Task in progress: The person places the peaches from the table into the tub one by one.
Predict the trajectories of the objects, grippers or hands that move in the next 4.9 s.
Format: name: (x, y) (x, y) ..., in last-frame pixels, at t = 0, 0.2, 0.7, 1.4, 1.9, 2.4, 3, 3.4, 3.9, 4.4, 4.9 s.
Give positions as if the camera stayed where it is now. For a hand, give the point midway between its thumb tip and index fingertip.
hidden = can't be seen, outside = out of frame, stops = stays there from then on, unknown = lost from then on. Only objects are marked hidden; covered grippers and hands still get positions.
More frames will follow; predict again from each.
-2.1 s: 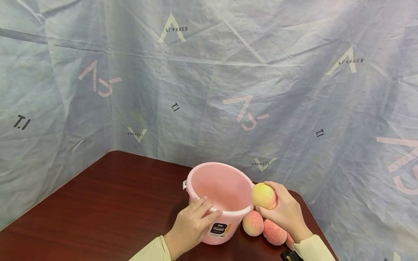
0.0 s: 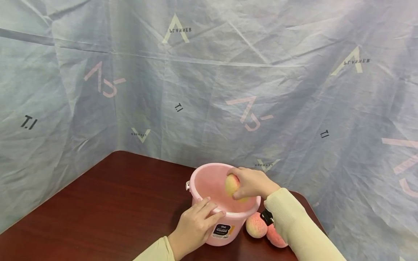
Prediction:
yellow peach with red blush: (234, 187) (235, 188) (233, 192) (231, 190) (231, 188) (221, 201) stops
right hand: (232, 186) (232, 188) (229, 193) (228, 192) (226, 188) (229, 186) (235, 189) (238, 190) (247, 191) (257, 194) (263, 197)

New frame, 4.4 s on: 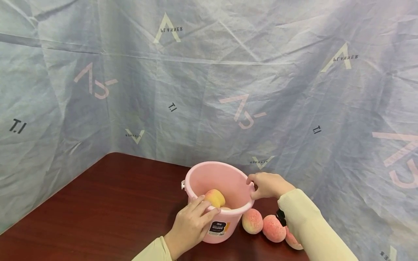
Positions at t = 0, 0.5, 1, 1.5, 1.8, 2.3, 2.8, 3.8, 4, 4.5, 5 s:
pink and cream peach: (252, 221) (252, 221) (252, 221) (252, 221) (252, 221) (253, 221) (252, 221) (251, 226) (250, 230) (252, 234) (252, 235)
right hand: (251, 191) (257, 193) (257, 201) (254, 212) (255, 214) (251, 219) (248, 220) (249, 232) (248, 236) stops

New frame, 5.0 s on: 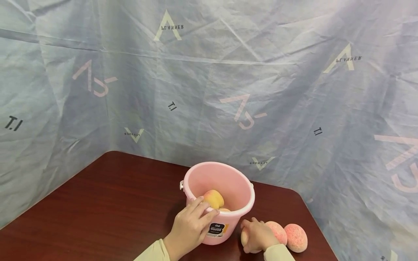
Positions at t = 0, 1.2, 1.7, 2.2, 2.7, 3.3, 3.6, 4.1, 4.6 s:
pink and cream peach: (250, 238) (252, 237) (257, 233) (259, 230) (260, 226) (264, 217) (265, 215) (267, 211) (268, 208)
right hand: (247, 241) (248, 237) (253, 234) (256, 230) (258, 226) (262, 218) (263, 216) (264, 213) (265, 210)

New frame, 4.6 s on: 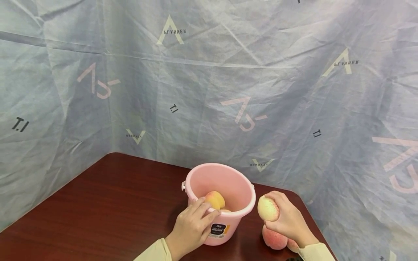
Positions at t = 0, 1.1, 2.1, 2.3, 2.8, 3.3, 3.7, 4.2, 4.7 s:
pink and cream peach: (268, 208) (269, 204) (268, 197) (267, 197) (262, 196) (252, 191) (244, 189) (230, 190) (221, 187)
right hand: (266, 210) (268, 205) (266, 198) (265, 197) (259, 197) (249, 193) (241, 190) (229, 192) (220, 190)

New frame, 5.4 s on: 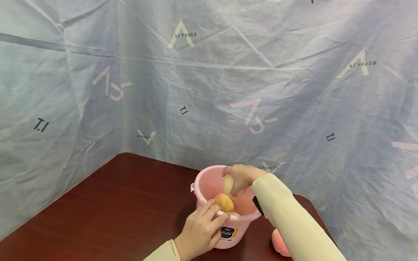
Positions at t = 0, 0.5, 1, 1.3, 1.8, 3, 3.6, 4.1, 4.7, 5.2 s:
pink and cream peach: (230, 183) (235, 180) (233, 189) (231, 192) hidden hidden hidden hidden hidden hidden
right hand: (229, 186) (234, 183) (233, 191) (232, 193) (233, 192) (254, 197) (265, 202) (278, 213) (277, 228) (276, 237)

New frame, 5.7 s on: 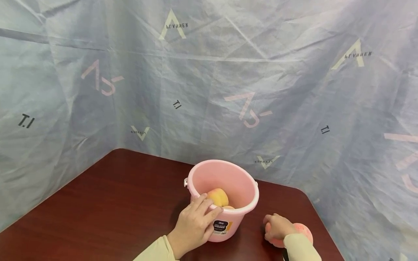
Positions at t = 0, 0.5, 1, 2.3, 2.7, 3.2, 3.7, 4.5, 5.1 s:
reddish pink peach: (277, 234) (278, 235) (278, 235) (276, 238) (275, 243) (273, 243) (270, 235) (273, 232) (274, 223)
right hand: (266, 232) (267, 232) (268, 233) (270, 239) (272, 244) (272, 243) (269, 236) (272, 232) (272, 223)

